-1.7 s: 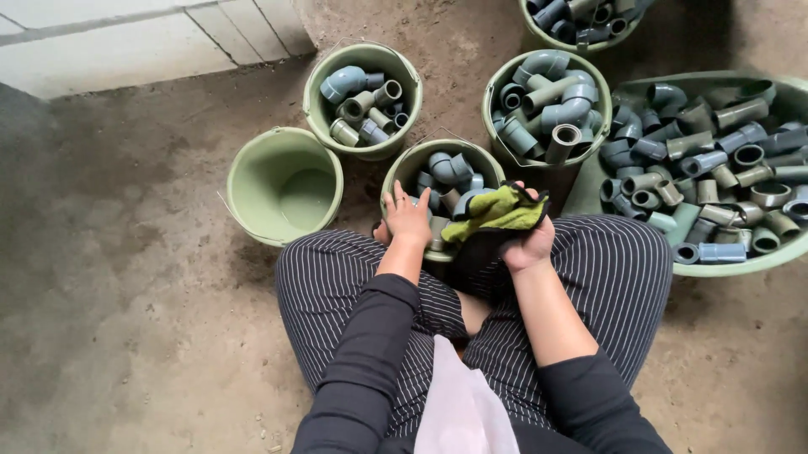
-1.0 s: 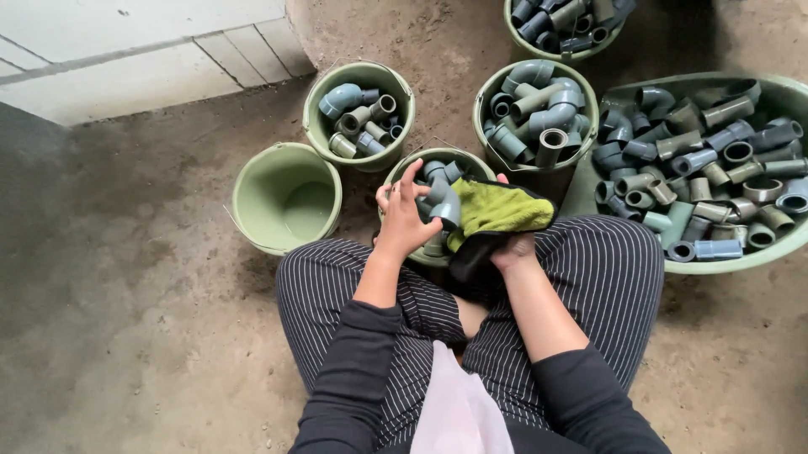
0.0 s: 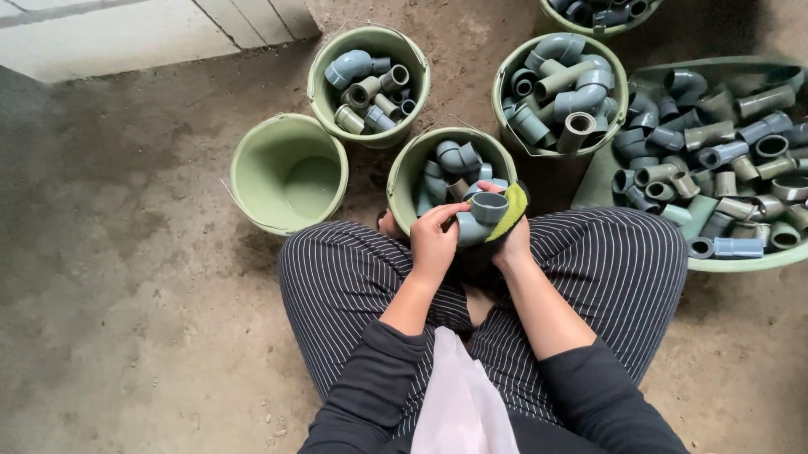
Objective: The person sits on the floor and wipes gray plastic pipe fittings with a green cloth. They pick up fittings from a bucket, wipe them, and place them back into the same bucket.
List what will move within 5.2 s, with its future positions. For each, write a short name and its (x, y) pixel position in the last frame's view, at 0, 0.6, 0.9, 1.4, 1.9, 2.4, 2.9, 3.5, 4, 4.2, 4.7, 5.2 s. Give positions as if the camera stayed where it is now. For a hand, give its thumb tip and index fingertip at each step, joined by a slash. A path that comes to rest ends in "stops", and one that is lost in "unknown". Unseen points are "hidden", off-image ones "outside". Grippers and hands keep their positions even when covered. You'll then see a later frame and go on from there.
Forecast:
green and black cloth: (505, 217) (496, 234) (468, 238) (458, 243) (465, 260) (465, 252) (473, 253) (493, 234) (483, 232) (494, 235) (489, 250) (498, 232)
gray pipe elbow: (480, 218) (481, 214) (468, 203) (426, 209) (467, 216) (475, 201) (456, 203) (474, 204) (483, 198) (480, 202) (464, 246) (477, 237)
left hand: (457, 220)/(469, 208) (478, 228)/(483, 219) (440, 220)/(435, 195) (413, 185)/(424, 180) (471, 214)/(459, 178) (442, 205)/(452, 172) (463, 215)/(450, 184) (478, 217)/(474, 189) (478, 233)/(466, 188) (474, 228)/(469, 184) (477, 213)/(493, 222) (473, 214)/(483, 187)
right hand: (511, 191)/(484, 185) (513, 181)/(486, 187) (463, 219)/(477, 201) (453, 234)/(444, 217) (468, 225)/(472, 196) (477, 220)/(483, 177) (467, 231)/(472, 172) (488, 236)/(494, 203) (485, 202)/(491, 197) (488, 203)/(495, 203) (485, 232)/(487, 226) (498, 199)/(510, 185)

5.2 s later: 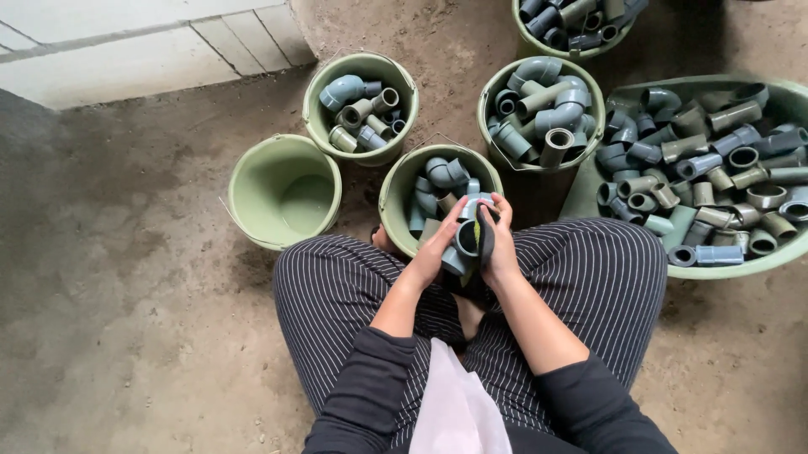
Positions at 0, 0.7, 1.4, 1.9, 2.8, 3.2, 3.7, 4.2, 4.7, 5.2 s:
green and black cloth: (484, 240) (432, 267) (495, 219) (482, 235) (466, 240) (507, 213) (448, 233) (452, 238) (471, 244) (494, 229)
gray pipe elbow: (463, 245) (448, 233) (533, 181) (472, 192) (425, 222) (428, 204) (431, 204) (433, 203) (453, 219) (462, 227)
left hand: (458, 223)/(467, 197) (433, 210)/(442, 206) (458, 250)/(447, 242) (470, 232)/(451, 192) (410, 196)/(410, 187) (436, 211)/(426, 212) (440, 223)/(443, 221) (436, 214)/(437, 211) (451, 231)/(458, 231) (445, 216)/(451, 212)
right hand: (482, 208)/(493, 195) (429, 253)/(448, 224) (549, 184)/(524, 188) (490, 206)/(484, 202) (499, 218)/(488, 219) (529, 190)/(526, 198) (429, 241)/(436, 201) (464, 230)/(461, 214) (464, 223)/(462, 206) (462, 223)/(460, 204)

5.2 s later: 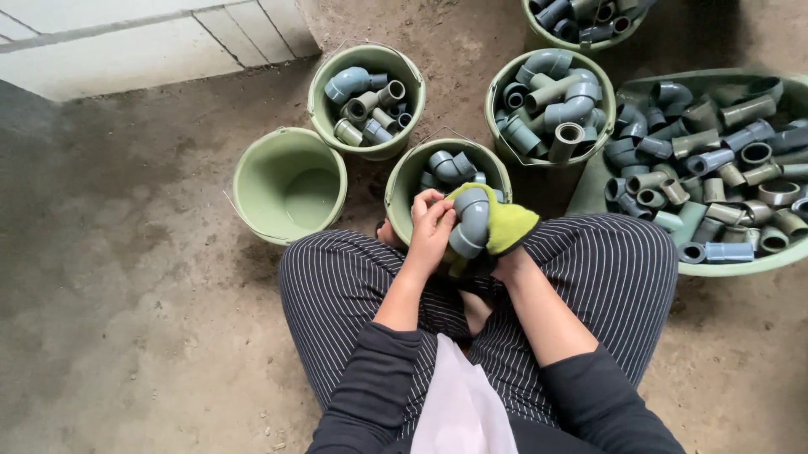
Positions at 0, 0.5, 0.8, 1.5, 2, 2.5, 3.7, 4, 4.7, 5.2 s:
green and black cloth: (502, 224) (506, 214) (499, 213) (474, 212) (506, 209) (511, 210) (489, 212) (489, 218) (514, 216) (525, 202)
gray pipe elbow: (470, 222) (472, 220) (464, 217) (465, 236) (478, 228) (487, 224) (459, 220) (468, 207) (409, 144) (389, 102)
left hand: (453, 211)/(459, 207) (486, 243)/(448, 204) (448, 218)/(458, 199) (479, 258)/(487, 227) (456, 216)/(456, 192) (462, 220)/(474, 227) (442, 205)/(450, 210) (455, 207)/(456, 207) (385, 152)/(395, 157) (441, 182)/(448, 159)
right hand: (470, 219)/(468, 199) (468, 216)/(466, 195) (474, 218)/(472, 195) (465, 213)/(460, 204) (473, 203)/(469, 196) (477, 204)/(472, 199) (478, 209)/(482, 199) (471, 215)/(475, 206) (487, 214)/(489, 204) (498, 202)/(500, 193)

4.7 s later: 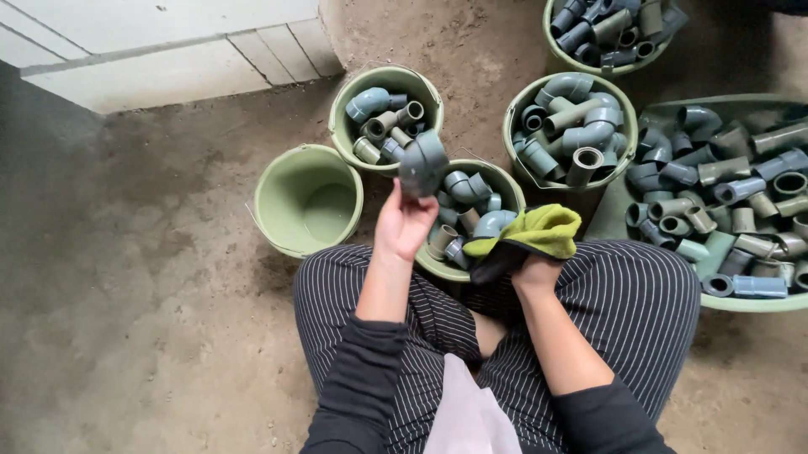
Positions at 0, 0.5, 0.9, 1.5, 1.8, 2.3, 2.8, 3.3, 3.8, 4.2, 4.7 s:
green and black cloth: (528, 237) (539, 224) (535, 227) (481, 261) (492, 256) (495, 261) (494, 266) (491, 264) (480, 266) (486, 261) (489, 261)
gray pipe elbow: (423, 164) (407, 121) stops
gray pipe elbow: (467, 187) (469, 187) (452, 182) (464, 224) (472, 250) (462, 259) (462, 273) (464, 259) (473, 250) (463, 256) (461, 249)
left hand: (399, 171)/(408, 176) (455, 201)/(463, 178) (462, 194)/(458, 189) (466, 250)/(468, 260) (464, 235)/(472, 252) (442, 221)/(459, 235) (452, 223)/(462, 248) (453, 222)/(463, 243) (461, 231)/(463, 251) (443, 222)/(458, 240) (431, 226)/(446, 237)
right hand: (500, 234)/(502, 224) (512, 223)/(514, 214) (512, 225)/(515, 217) (493, 233)/(495, 225) (485, 228)/(487, 221) (492, 242)/(493, 236) (498, 243)/(498, 238) (500, 239)/(499, 236) (496, 245)/(492, 241) (501, 247)/(496, 245) (496, 249)/(490, 247)

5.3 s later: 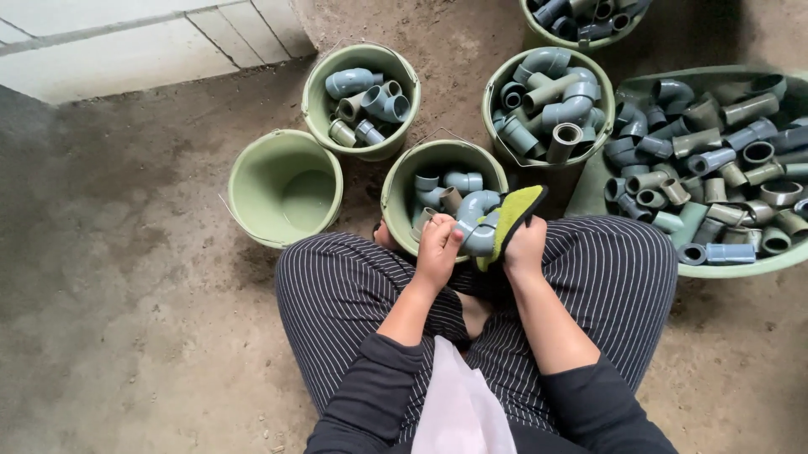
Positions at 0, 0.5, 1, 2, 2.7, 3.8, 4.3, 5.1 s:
green and black cloth: (511, 221) (495, 229) (515, 214) (472, 241) (474, 239) (470, 230) (475, 243) (497, 236)
gray pipe elbow: (473, 236) (466, 247) (462, 202) (451, 240) (443, 222) (447, 219) (470, 213) (486, 211)
left hand: (460, 231)/(464, 236) (455, 223)/(475, 230) (453, 216)/(453, 196) (428, 208)/(437, 219) (407, 209)/(415, 219) (426, 208)/(446, 206) (448, 226)/(443, 189) (478, 250)/(469, 198)
right hand: (514, 218)/(506, 218) (491, 222)/(484, 226) (513, 200)/(514, 193) (460, 228)/(456, 230) (463, 232)/(464, 228) (465, 228)/(471, 229) (454, 241)/(460, 238) (485, 229)/(487, 229)

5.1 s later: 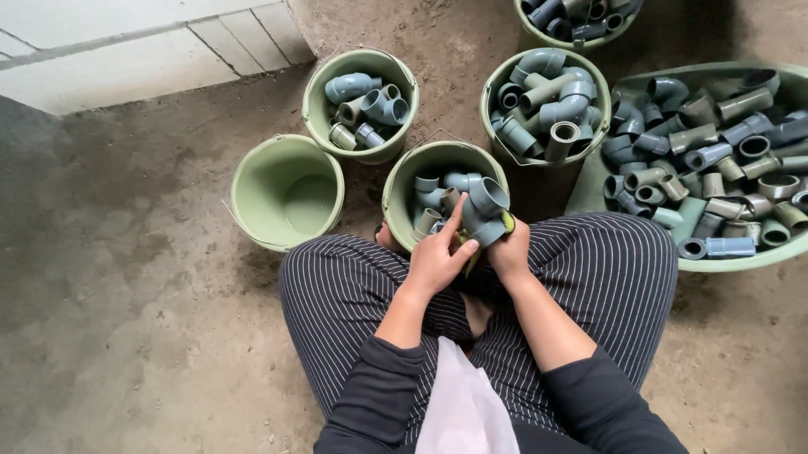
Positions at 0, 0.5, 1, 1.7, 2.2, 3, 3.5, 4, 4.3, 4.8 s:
green and black cloth: (495, 235) (476, 227) (474, 225) (487, 221) (459, 234) (475, 227) (537, 223) (516, 217) (474, 215) (473, 233)
gray pipe elbow: (484, 209) (449, 217) (444, 218) (456, 213) (448, 234) (372, 154) (340, 124) stops
small gray pipe fitting: (431, 196) (431, 196) (431, 196) (431, 196) (431, 196) (431, 196) (439, 193) (440, 186) (458, 220) (459, 223)
left hand: (476, 247)/(466, 196) (457, 224)/(446, 226) (446, 217)/(432, 235) (427, 213)/(436, 194) (437, 214)/(449, 223) (337, 153)/(334, 155) (433, 197)/(436, 174) (427, 187)/(420, 165) (441, 208)/(435, 186) (452, 215)/(442, 202)
right hand: (483, 227)/(485, 228) (474, 234)/(474, 219) (471, 228)/(473, 209) (474, 216)/(484, 201) (447, 257)/(459, 204) (505, 192)/(480, 196) (548, 186)/(530, 180) (485, 216)/(496, 190) (447, 240)/(469, 201) (490, 210)/(476, 223)

